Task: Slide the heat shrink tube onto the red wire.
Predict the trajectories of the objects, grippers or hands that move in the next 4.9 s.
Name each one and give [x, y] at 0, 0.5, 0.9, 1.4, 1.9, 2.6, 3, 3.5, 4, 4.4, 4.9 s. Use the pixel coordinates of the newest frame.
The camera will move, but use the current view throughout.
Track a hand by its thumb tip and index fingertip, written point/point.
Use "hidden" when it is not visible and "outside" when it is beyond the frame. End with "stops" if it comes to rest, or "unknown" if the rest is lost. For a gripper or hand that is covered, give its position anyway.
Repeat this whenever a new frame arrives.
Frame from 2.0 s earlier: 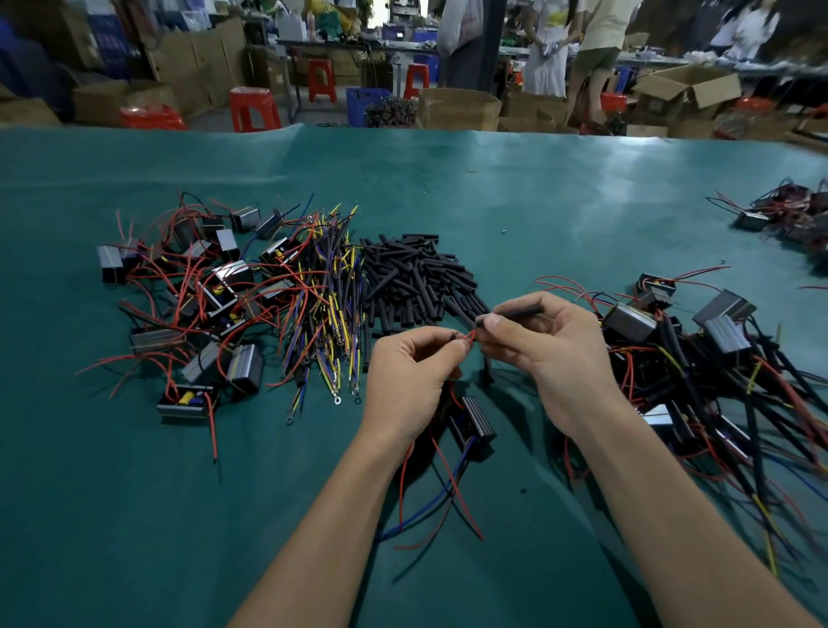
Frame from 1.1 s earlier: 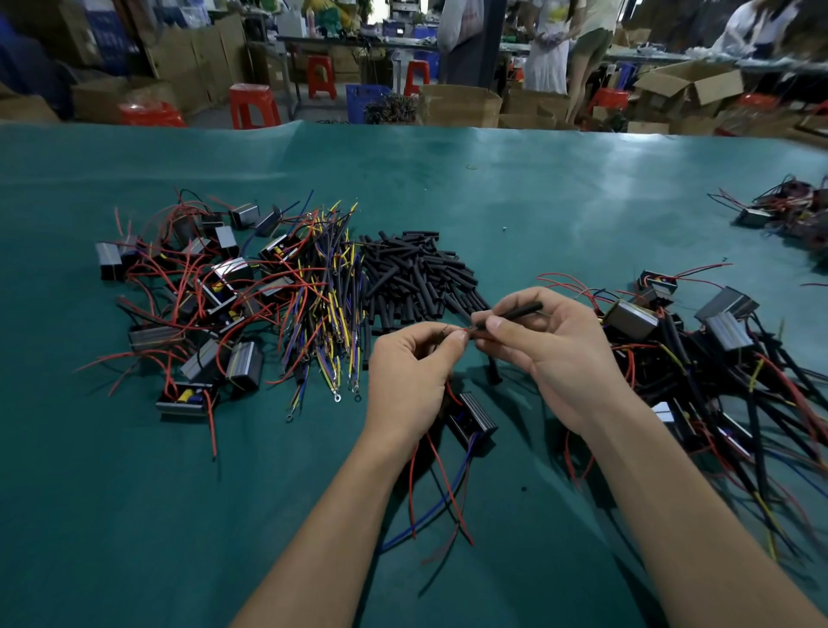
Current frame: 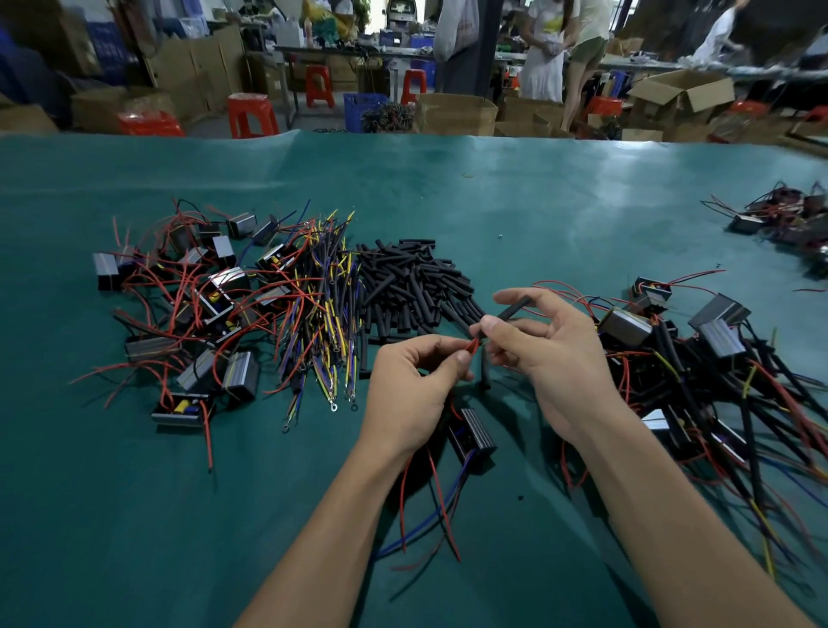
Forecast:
black metal electronic module with red, blue and black wires: [471, 435] [470, 435] [498, 415] [501, 417] [500, 415] [495, 421] [501, 438] [484, 434] [472, 411] [476, 425] [479, 430]
long black heat shrink tube: [507, 313] [499, 317] [517, 307] [518, 318] [494, 339] [485, 351] [490, 353] [484, 352] [449, 356] [446, 358] [456, 362]
left hand: [467, 354]/[478, 349] [472, 355]/[449, 340] [483, 374]/[483, 363] [482, 374]/[478, 370] [484, 382]/[470, 374] [478, 376]/[479, 370] [486, 374]/[489, 362] [486, 364]/[495, 380] [468, 350]/[473, 377] [466, 348]/[461, 384] [471, 355]/[455, 387]
right hand: [485, 323]/[496, 302] [470, 337]/[484, 317] [492, 317]/[511, 292] [496, 334]/[502, 329] [474, 365]/[479, 361] [492, 336]/[488, 344] [498, 337]/[501, 344] [498, 325]/[499, 335] [477, 404]/[481, 397] [492, 414]/[488, 412] [475, 394]/[475, 388]

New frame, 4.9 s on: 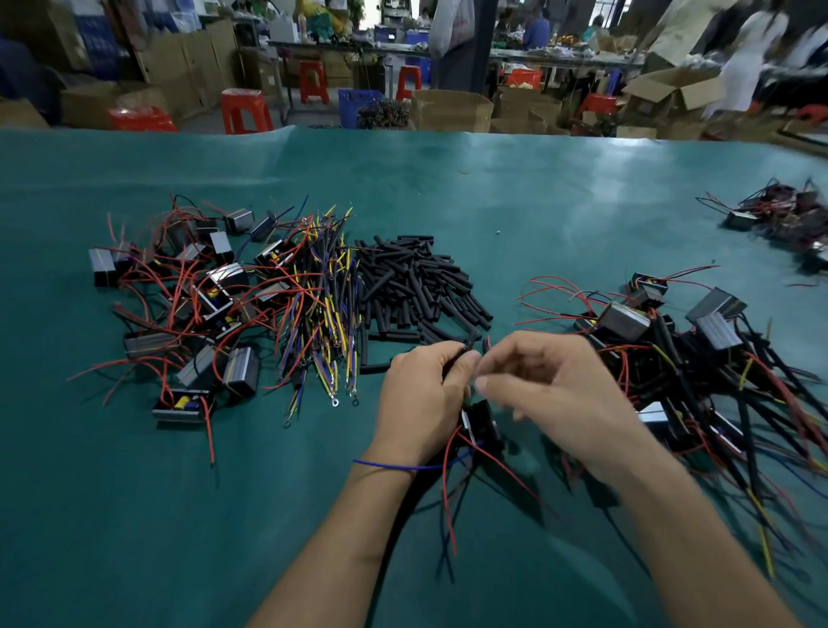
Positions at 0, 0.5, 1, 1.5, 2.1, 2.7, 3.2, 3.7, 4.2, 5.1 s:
left hand: [471, 350]/[455, 382] [476, 348]/[464, 378] [475, 348]/[456, 381] [474, 347]/[456, 381] [476, 347]/[465, 377] [477, 347]/[468, 375] [476, 347]/[468, 371] [477, 348]/[462, 379] [476, 347]/[456, 381] [479, 352]/[473, 373]
right hand: [476, 388]/[477, 382] [476, 304]/[471, 301] [491, 330]/[494, 322] [489, 310]/[489, 305] [448, 324]/[446, 302] [451, 320]/[449, 309] [448, 310]/[458, 305] [447, 301]/[464, 295] [447, 310]/[459, 303] [490, 342]/[493, 329]

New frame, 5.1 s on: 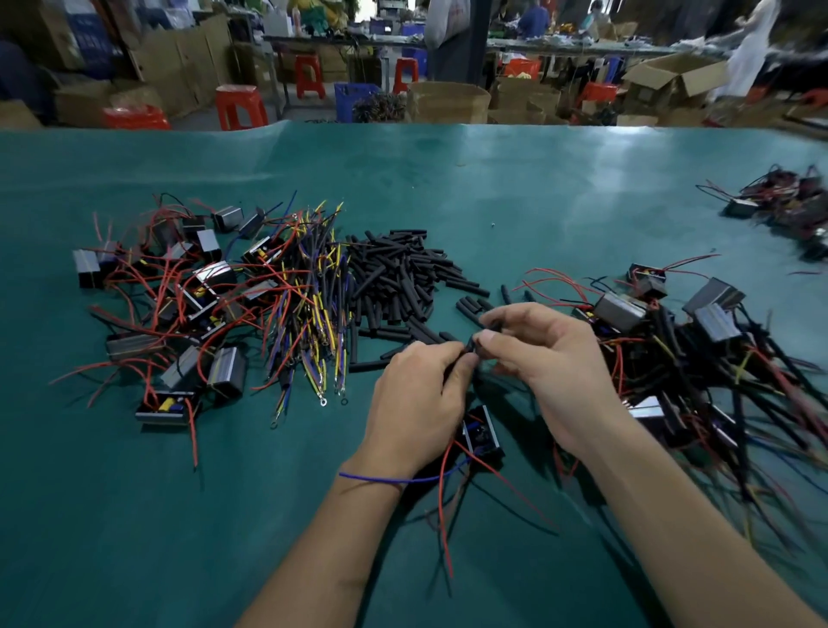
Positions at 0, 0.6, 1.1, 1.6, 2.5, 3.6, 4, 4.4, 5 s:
black metal electronic module with red, blue and black wires: [480, 434] [480, 435] [482, 433] [497, 451] [520, 458] stops
left hand: [470, 348]/[465, 369] [470, 354]/[471, 360] [481, 356]/[459, 357] [501, 390]/[484, 366] [517, 375]/[494, 405] [513, 381]/[490, 400] [513, 380]/[486, 408] [515, 381]/[493, 405] [514, 378]/[491, 404]
right hand: [482, 337]/[485, 323] [471, 348]/[476, 336] [516, 321]/[518, 314] [492, 384]/[480, 373] [529, 363]/[522, 343] [414, 331]/[419, 330] [420, 326]/[430, 329] [453, 317]/[445, 322] [456, 327]/[450, 322]

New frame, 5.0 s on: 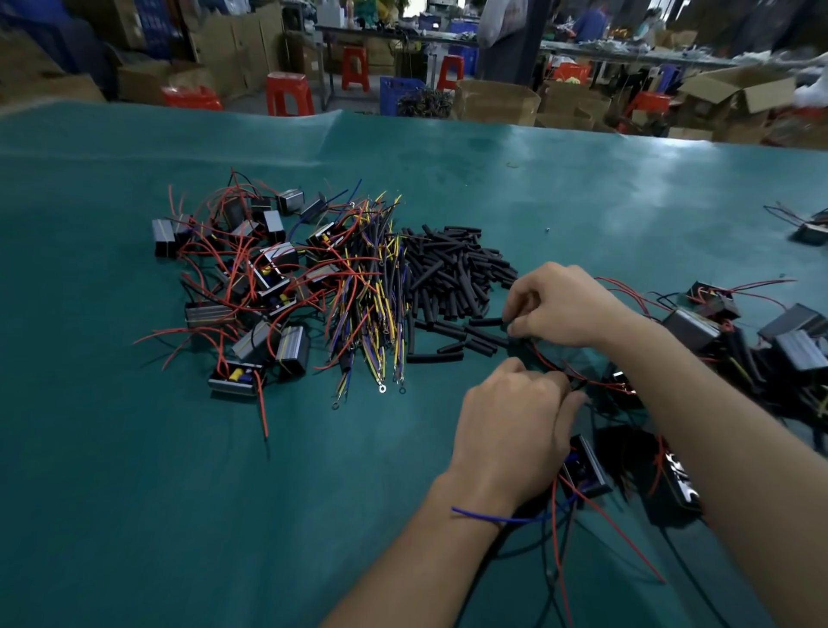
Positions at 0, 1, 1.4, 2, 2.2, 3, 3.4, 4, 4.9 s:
black metal electronic module with red, blue and black wires: [585, 467] [586, 467] [586, 467] [584, 467] [582, 463] [576, 448] [567, 445] [568, 446] [562, 449]
short black heat shrink tube: hidden hidden hidden hidden [527, 278] [581, 339] [572, 346] [578, 347] [573, 355]
left hand: [580, 386]/[552, 409] [581, 386]/[553, 409] [578, 389]/[549, 410] [581, 385]/[550, 413] [577, 381]/[549, 410] [554, 371]/[545, 392] [546, 369]/[534, 389] [549, 370]/[536, 389] [560, 375]/[552, 381]
right hand: [513, 328]/[509, 323] [500, 314]/[494, 311] [447, 333]/[457, 324] [482, 307]/[483, 301] [530, 289]/[518, 280] [583, 337]/[590, 328] [576, 341]/[586, 334] [584, 344]/[592, 337] [561, 361]/[582, 357]

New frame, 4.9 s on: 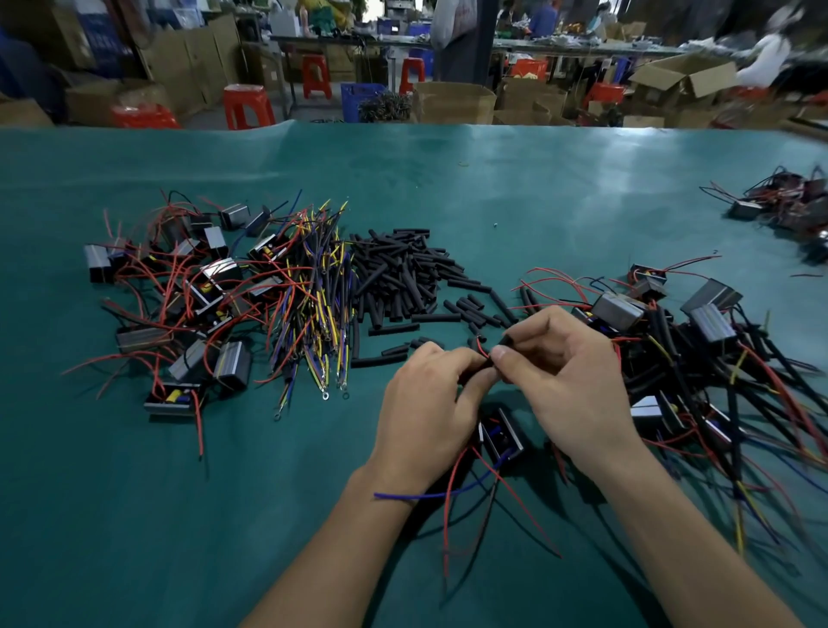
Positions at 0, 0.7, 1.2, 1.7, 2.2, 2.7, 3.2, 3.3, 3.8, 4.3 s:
short black heat shrink tube: [502, 346] [501, 346] [488, 359] [487, 356] [480, 368] [480, 368] [484, 372] stops
left hand: [493, 366]/[489, 372] [478, 369]/[491, 360] [484, 370]/[466, 338] [487, 375]/[492, 359] [471, 389]/[483, 367] [481, 381]/[478, 378] [479, 382]/[486, 383] [478, 384]/[485, 386] [474, 385]/[470, 394] [475, 387]/[469, 399]
right hand: [494, 352]/[508, 346] [496, 349]/[510, 342] [485, 357]/[497, 347] [484, 356]/[491, 349] [478, 371]/[486, 364] [489, 354]/[488, 353] [499, 346]/[495, 349] [502, 350]/[497, 353] [517, 355]/[516, 365] [543, 329]/[542, 330]

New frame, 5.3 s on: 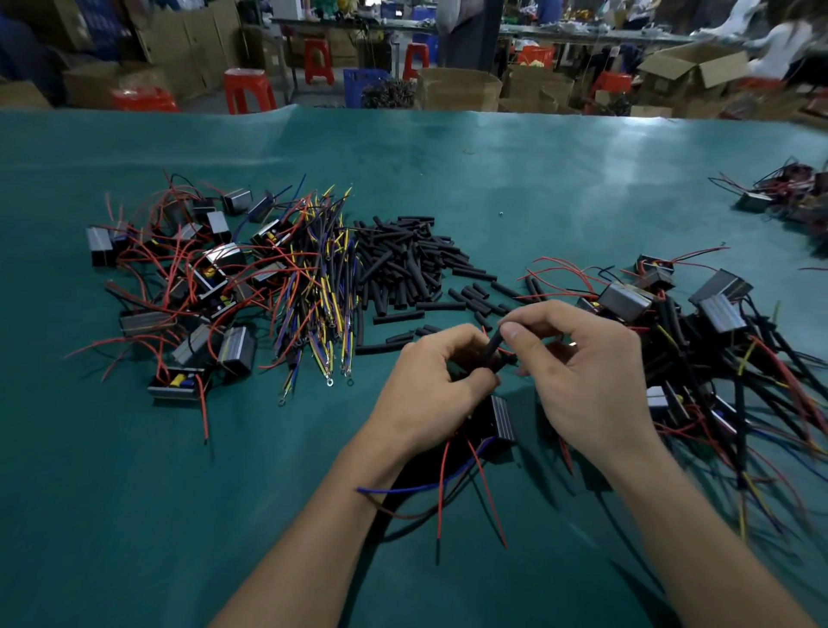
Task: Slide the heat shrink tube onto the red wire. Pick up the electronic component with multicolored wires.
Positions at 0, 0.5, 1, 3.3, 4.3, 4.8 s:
black metal electronic module with red, blue and black wires: [494, 423] [483, 417] [485, 412] [488, 416] [485, 408] [480, 401]
long black heat shrink tube: [492, 347] [493, 345] [497, 341] [491, 336] [476, 337] [465, 328]
yellow wire with black sleeve: hidden hidden hidden [411, 198] [578, 344] [566, 383]
left hand: [491, 372]/[498, 368] [504, 352]/[522, 353] [501, 347]/[520, 357] [488, 341]/[488, 353] [485, 336]/[494, 359] [473, 329]/[490, 343]
right hand: [507, 325]/[503, 328] [524, 317]/[516, 320] [529, 318]/[524, 321] [456, 242]/[451, 243] [610, 229]/[585, 243] [611, 389]/[566, 352]

